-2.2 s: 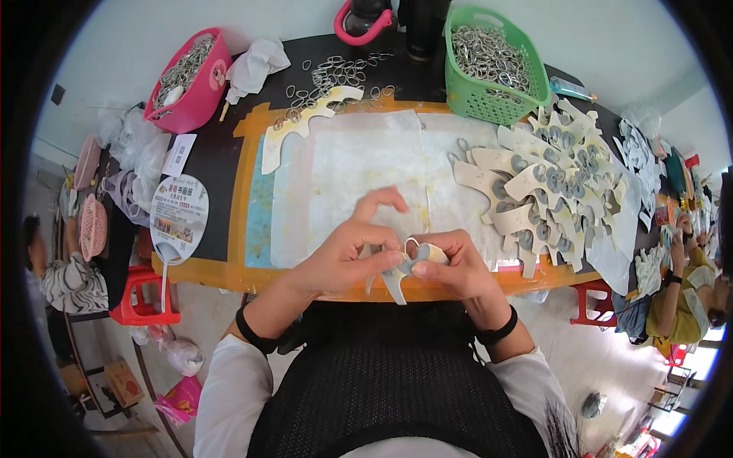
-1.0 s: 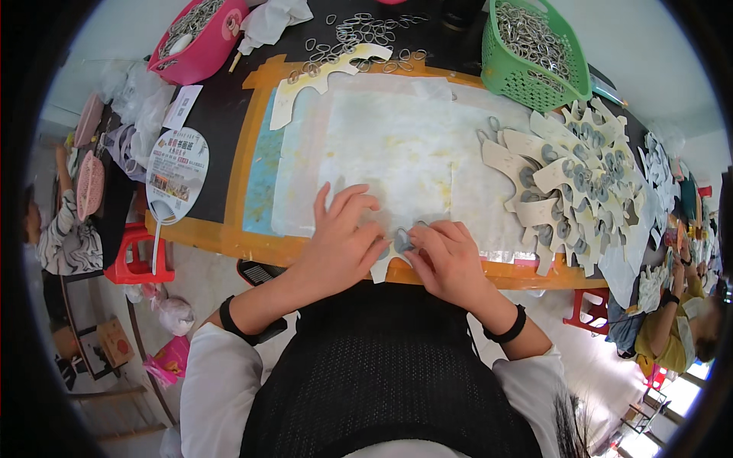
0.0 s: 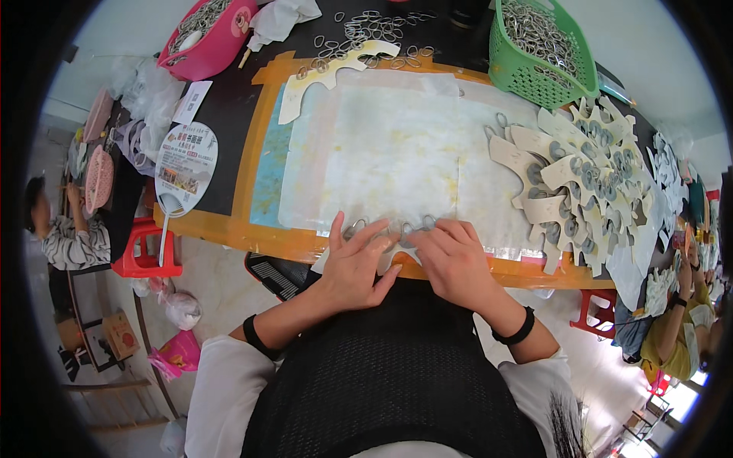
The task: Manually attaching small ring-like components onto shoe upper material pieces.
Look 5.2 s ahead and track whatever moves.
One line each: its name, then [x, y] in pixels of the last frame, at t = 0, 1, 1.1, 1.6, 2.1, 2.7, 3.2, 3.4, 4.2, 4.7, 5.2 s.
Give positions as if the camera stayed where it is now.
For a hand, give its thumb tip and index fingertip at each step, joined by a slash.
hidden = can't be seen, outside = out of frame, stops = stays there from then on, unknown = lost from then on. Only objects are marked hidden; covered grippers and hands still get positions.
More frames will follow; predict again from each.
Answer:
cream shoe upper piece with grey tabs and rings: [396, 240] [412, 243] [412, 242] [409, 241] [392, 243] [387, 203] [392, 204] [398, 209] [406, 226] [428, 239] [423, 240]
left hand: [396, 263]/[393, 242] [400, 246]/[407, 235] [399, 247]/[406, 239] [391, 273]/[401, 249] [384, 264]/[397, 242] [399, 217]/[404, 211] [379, 200]/[391, 192] [387, 209]/[397, 208] [346, 235]/[334, 231] [420, 234]/[418, 226] [401, 229]/[400, 225]
right hand: [425, 253]/[415, 236] [427, 241]/[425, 232] [431, 247]/[424, 234] [429, 263]/[424, 254] [417, 238]/[415, 225] [414, 220]/[420, 215] [421, 225]/[422, 233] [415, 230]/[420, 237] [444, 227]/[445, 217] [447, 240]/[448, 224] [444, 249]/[434, 234]

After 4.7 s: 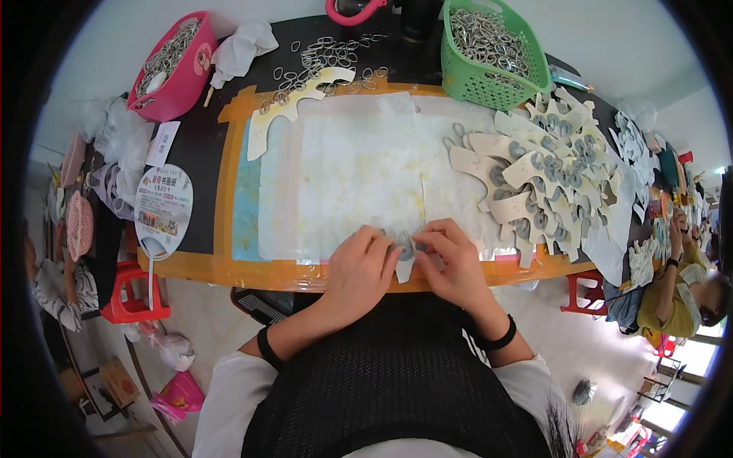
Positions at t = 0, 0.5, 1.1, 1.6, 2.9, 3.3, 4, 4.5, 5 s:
left hand: [396, 249]/[393, 242] [377, 247]/[376, 243] [393, 252]/[391, 244] [373, 263]/[373, 238] [392, 282]/[395, 258] [387, 283]/[394, 260] [387, 286]/[400, 262] [383, 286]/[397, 260] [383, 289]/[392, 264]
right hand: [423, 251]/[422, 236] [422, 261]/[410, 248] [424, 265]/[409, 248] [414, 270]/[398, 252] [423, 258]/[428, 241] [412, 264]/[417, 253] [422, 250]/[427, 237] [422, 266]/[418, 249] [415, 272]/[419, 246]

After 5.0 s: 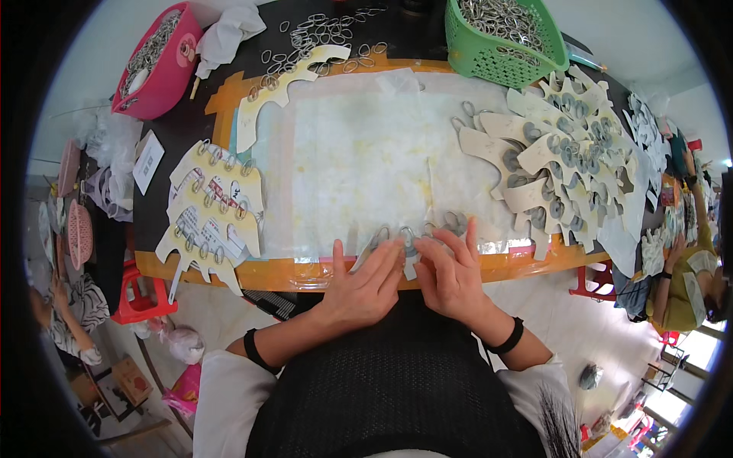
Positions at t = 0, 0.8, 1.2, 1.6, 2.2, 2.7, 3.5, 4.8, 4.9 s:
cream shoe upper piece with grey tabs and rings: [409, 247] [388, 246] [381, 276] [378, 256] [378, 242] [386, 240] hidden hidden hidden
pair of yellow-edged shoe upper pieces with rings: [210, 224] [210, 224] [210, 224] [210, 224] [210, 224] [210, 224] [210, 224] [315, 195] [361, 161]
round printed hand fan: [216, 210] [216, 210] [216, 210] [216, 210] [216, 210] [216, 210] [241, 201] [210, 197] [207, 198]
left hand: [390, 279]/[399, 253] [375, 236]/[369, 229] [379, 241]/[379, 260] [347, 207]/[357, 234] [336, 172]/[348, 200] [361, 179]/[364, 193] [198, 267]/[188, 259] [182, 257]/[183, 257] [170, 253]/[170, 254]
right hand: [422, 262]/[426, 235] [403, 227]/[402, 208] [383, 235]/[389, 256] [415, 194]/[380, 235] [413, 164]/[378, 218] [397, 228]/[392, 212] [352, 230]/[348, 187] [413, 167]/[399, 144] [451, 137]/[438, 114]

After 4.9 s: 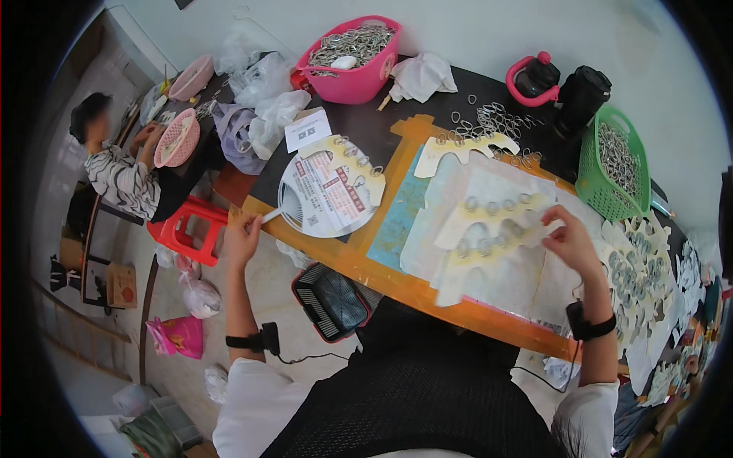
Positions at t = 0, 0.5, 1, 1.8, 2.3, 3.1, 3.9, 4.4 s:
yellow-edged shoe upper piece with rings: [464, 145] [464, 145] [464, 145] [464, 143] [477, 161] [536, 321] [502, 309] [498, 312]
pair of yellow-edged shoe upper pieces with rings: [489, 231] [525, 218] stops
yellow-edged shoe upper piece with rings: [352, 158] [352, 158] [355, 187] [493, 167] [500, 163] stops
round printed hand fan: [329, 192] [328, 190] [313, 194] [316, 187] stops
left hand: [260, 215]/[258, 216] [263, 200]/[258, 205] [250, 210]/[245, 213] [428, 147]/[416, 140] [428, 162]/[431, 139] [494, 325]/[505, 280] [481, 312]/[492, 298] [477, 315]/[477, 313]
right hand: [549, 240]/[546, 219] [448, 210]/[445, 192] [392, 216]/[385, 213] [535, 165]/[536, 162] [484, 162]/[483, 147] [536, 307]/[539, 305] [494, 322]/[495, 313] [503, 323]/[497, 309]

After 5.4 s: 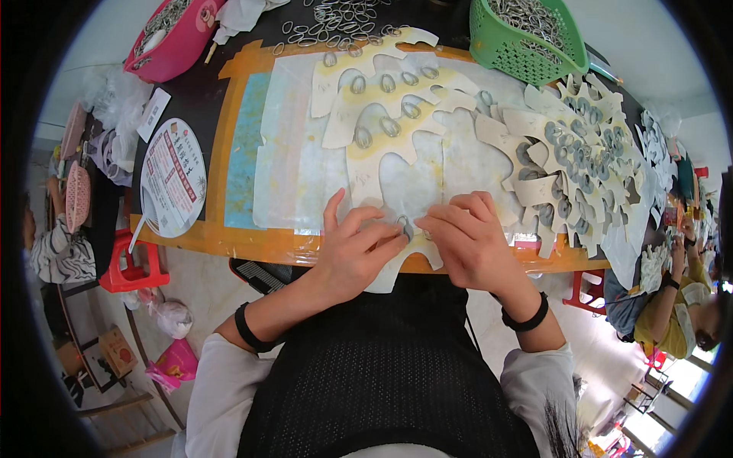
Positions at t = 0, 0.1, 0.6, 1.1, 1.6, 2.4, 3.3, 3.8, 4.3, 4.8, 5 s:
yellow-edged shoe upper piece with rings: [415, 238] [413, 240] [411, 237] [409, 230] [407, 231] [404, 233] [396, 231] [381, 219] [376, 214] [383, 215] [380, 208]
left hand: [394, 245]/[402, 239] [393, 246]/[403, 238] [392, 241]/[399, 232] [378, 243]/[389, 232] [373, 237]/[384, 230] [371, 254]/[384, 245] [394, 248]/[372, 178] [380, 223]/[387, 200] [380, 217]/[385, 191] [387, 233]/[396, 203] [386, 217]/[395, 196]
right hand: [445, 239]/[433, 222] [438, 245]/[423, 229] [416, 257]/[421, 234] [414, 261]/[405, 233] [413, 261]/[407, 235] [407, 254]/[412, 243] [414, 226]/[422, 212] [407, 235]/[405, 206] [406, 219]/[406, 200] [412, 209]/[426, 180] [418, 208]/[430, 164]

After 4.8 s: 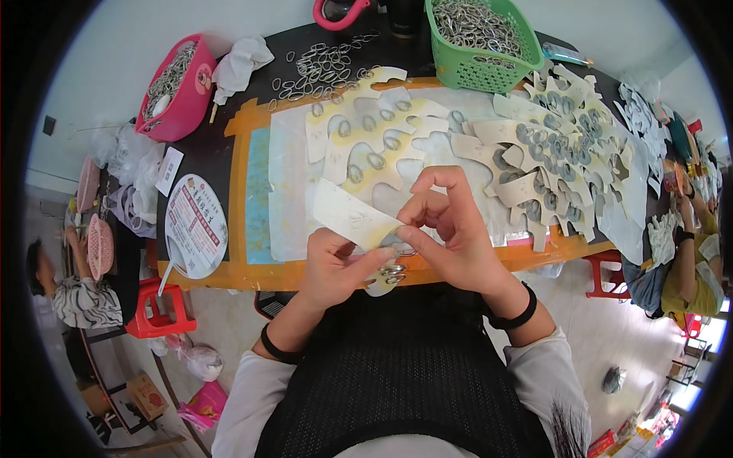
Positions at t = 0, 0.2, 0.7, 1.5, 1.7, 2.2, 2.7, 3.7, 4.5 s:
yellow-edged shoe upper piece with rings: [381, 238] [378, 233] [390, 237] [388, 232] [385, 231] [385, 227] [374, 225] [364, 210] [368, 213]
left hand: [388, 254]/[392, 227] [386, 240]/[391, 221] [383, 255]/[394, 235] [386, 248]/[397, 228] [386, 240]/[399, 221] [384, 222]/[395, 212] [341, 223]/[373, 212] [360, 209]/[352, 191] [363, 210]/[367, 202]
right hand: [405, 229]/[411, 202] [409, 227]/[413, 188] [407, 230]/[423, 251] [404, 217]/[416, 242] [405, 205]/[411, 231] [423, 198]/[407, 217] [401, 228]/[401, 223] [422, 218]/[421, 203] [390, 204]/[400, 207]

